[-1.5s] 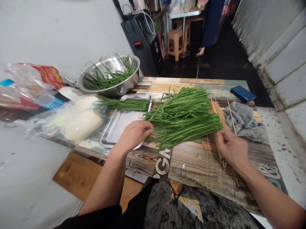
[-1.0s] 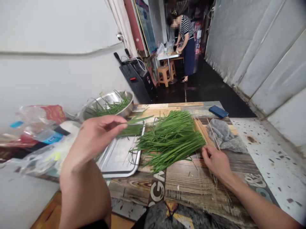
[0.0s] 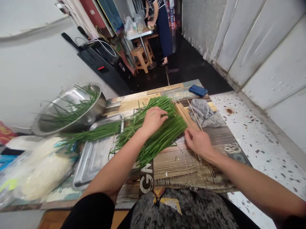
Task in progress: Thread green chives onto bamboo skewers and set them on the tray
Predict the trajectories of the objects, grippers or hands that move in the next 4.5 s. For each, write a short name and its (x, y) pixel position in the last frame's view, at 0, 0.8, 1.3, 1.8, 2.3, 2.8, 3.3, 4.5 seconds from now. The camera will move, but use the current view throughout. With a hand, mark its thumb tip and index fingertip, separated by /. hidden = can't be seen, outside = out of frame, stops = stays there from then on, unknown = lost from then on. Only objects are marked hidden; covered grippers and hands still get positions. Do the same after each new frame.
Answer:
left hand: (168, 117)/(167, 115) (170, 115)/(171, 115) (169, 114)/(170, 115) (170, 115)/(171, 116) (170, 115)/(172, 115) (167, 113)/(169, 111) (171, 115)/(171, 113) (162, 112)/(165, 111)

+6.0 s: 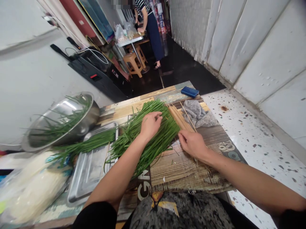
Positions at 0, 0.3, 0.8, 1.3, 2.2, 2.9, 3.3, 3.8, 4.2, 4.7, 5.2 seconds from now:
left hand: (161, 117)/(163, 116) (161, 116)/(163, 116) (162, 117)/(163, 116) (162, 115)/(163, 116) (163, 117)/(164, 118) (164, 123)/(164, 119) (164, 119)/(164, 117) (163, 117)/(162, 117) (163, 116)/(163, 118) (163, 117)/(163, 117) (163, 119)/(164, 118)

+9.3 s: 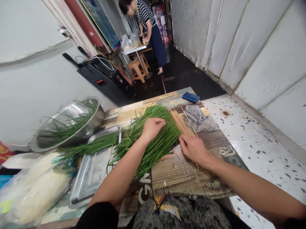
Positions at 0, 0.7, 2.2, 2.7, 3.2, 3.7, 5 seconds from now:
left hand: (165, 123)/(165, 122) (165, 123)/(166, 122) (156, 118)/(157, 117) (157, 115)/(159, 115) (156, 117)/(157, 116) (154, 114)/(156, 114) (163, 122)/(164, 121)

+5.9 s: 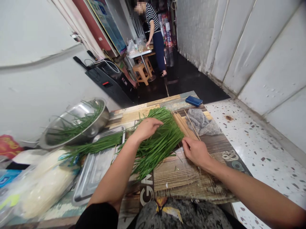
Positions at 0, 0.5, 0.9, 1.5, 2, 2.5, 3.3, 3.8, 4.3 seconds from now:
left hand: (160, 125)/(165, 124) (161, 126)/(162, 127) (164, 122)/(164, 126) (167, 123)/(169, 126) (168, 125)/(170, 124) (170, 125)/(169, 131) (163, 125)/(165, 126) unknown
right hand: (184, 142)/(183, 144) (183, 142)/(183, 144) (183, 142)/(183, 144) (184, 142)/(183, 144) (184, 142)/(183, 144) (183, 142)/(180, 143) (185, 142)/(185, 146) (182, 149)/(183, 152) (185, 143)/(184, 146)

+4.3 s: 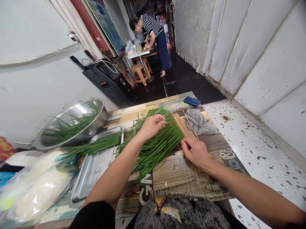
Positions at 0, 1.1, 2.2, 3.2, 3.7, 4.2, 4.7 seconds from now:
left hand: (165, 122)/(165, 121) (167, 121)/(167, 124) (167, 122)/(168, 121) (167, 123)/(166, 120) (168, 123)/(167, 121) (169, 123)/(168, 121) (170, 130)/(171, 123)

